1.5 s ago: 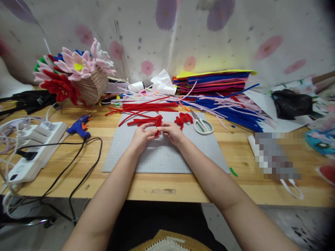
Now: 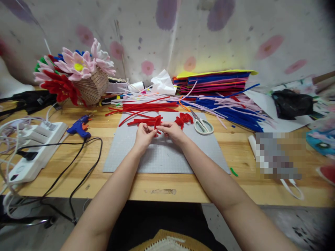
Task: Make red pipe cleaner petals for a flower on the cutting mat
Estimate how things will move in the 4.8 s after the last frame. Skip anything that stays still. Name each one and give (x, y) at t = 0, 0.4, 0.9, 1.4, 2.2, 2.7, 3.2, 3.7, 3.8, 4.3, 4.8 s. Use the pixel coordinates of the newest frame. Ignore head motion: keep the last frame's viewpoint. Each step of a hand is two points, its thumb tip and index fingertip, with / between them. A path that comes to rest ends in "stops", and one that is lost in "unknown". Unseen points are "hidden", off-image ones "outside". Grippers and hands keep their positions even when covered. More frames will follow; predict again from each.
red pipe cleaner petal: (158, 125) (159, 124) (160, 123) (159, 124) (164, 122) (163, 121) (164, 122) (162, 121) (162, 122) (161, 126) (161, 127)
left hand: (135, 128)/(122, 126) (140, 134)/(129, 126) (136, 128)/(129, 125) (135, 127)/(124, 125) (136, 125)/(135, 124) (138, 130)/(138, 129) (137, 127)/(137, 128) (140, 129)/(139, 130) (138, 128)/(138, 128) (139, 131)/(136, 135) (140, 130)/(139, 132)
right hand: (133, 125)/(134, 127) (131, 123)/(133, 127) (132, 124)/(134, 126) (132, 125)/(131, 125) (135, 120)/(138, 124) (135, 123)/(136, 125) (136, 120)/(141, 125) (135, 125)/(135, 126) (135, 123)/(134, 125) (134, 121)/(139, 127) (140, 119)/(135, 122)

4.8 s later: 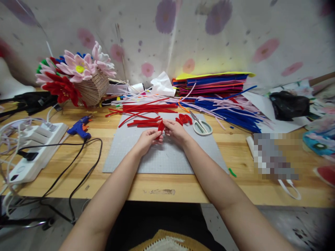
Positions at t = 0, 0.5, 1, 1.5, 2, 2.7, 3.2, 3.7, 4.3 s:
red pipe cleaner petal: (161, 128) (160, 133) (161, 133) (157, 127) (158, 137) (158, 136) (156, 136) (156, 136) (149, 127)
left hand: (139, 131)/(138, 133) (142, 132)/(141, 133) (143, 136)/(142, 137) (137, 127)/(138, 128) (132, 125)/(132, 126) (130, 126)/(127, 130) (131, 130)/(128, 135) (129, 127)/(125, 133) (132, 127)/(128, 127)
right hand: (139, 120)/(135, 123) (137, 121)/(136, 124) (137, 122)/(139, 125) (137, 119)/(135, 122) (130, 130)/(130, 134) (129, 132)/(130, 137) (130, 131)/(130, 138) (128, 130)/(128, 138) (129, 129)/(131, 131)

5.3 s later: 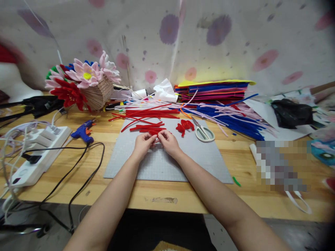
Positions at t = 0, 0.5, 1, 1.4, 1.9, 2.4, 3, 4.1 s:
left hand: (135, 134)/(130, 138) (134, 134)/(131, 132) (131, 131)/(129, 133) (130, 131)/(129, 130) (133, 135)/(131, 132) (131, 134)/(129, 132) (130, 131)/(124, 130) (132, 133)/(131, 130)
right hand: (135, 133)/(135, 135) (130, 138)/(132, 138) (128, 139)/(129, 139) (130, 136)/(132, 136) (131, 135)/(133, 135) (132, 135)/(132, 135) (127, 138)/(131, 143) (131, 136)/(132, 136)

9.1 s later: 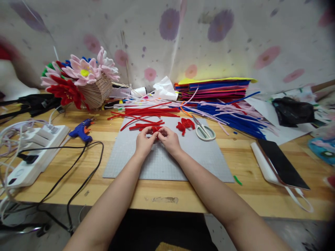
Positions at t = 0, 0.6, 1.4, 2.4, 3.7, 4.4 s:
left hand: (132, 131)/(131, 127) (129, 130)/(126, 128) (133, 129)/(130, 132) (131, 128)/(126, 128) (131, 131)/(126, 122) (131, 130)/(130, 123)
right hand: (134, 132)/(134, 132) (131, 134)/(130, 132) (130, 136)/(131, 138) (129, 137)/(128, 138) (131, 134)/(130, 138) (135, 131)/(133, 134)

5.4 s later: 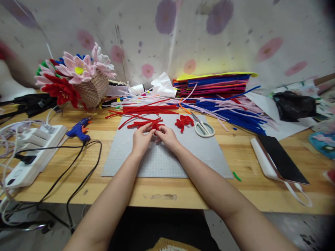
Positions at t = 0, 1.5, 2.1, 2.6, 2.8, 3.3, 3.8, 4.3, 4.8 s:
red pipe cleaner petal: (155, 127) (155, 129) (154, 129) (153, 129) (153, 130) (154, 130) (151, 128) (151, 128) (149, 131)
left hand: (131, 128)/(129, 122) (130, 129)/(130, 126) (128, 129)/(128, 126) (129, 129)/(129, 124) (128, 129)/(129, 127) (130, 129)/(130, 125) (129, 126)/(128, 123) (126, 126)/(128, 124) (135, 129)/(130, 135)
right hand: (130, 130)/(132, 132) (131, 131)/(133, 133) (131, 130)/(130, 133) (129, 131)/(129, 134) (130, 132)/(128, 134) (130, 132)/(128, 135) (128, 131)/(128, 135) (128, 133)/(126, 133) (127, 138)/(128, 141)

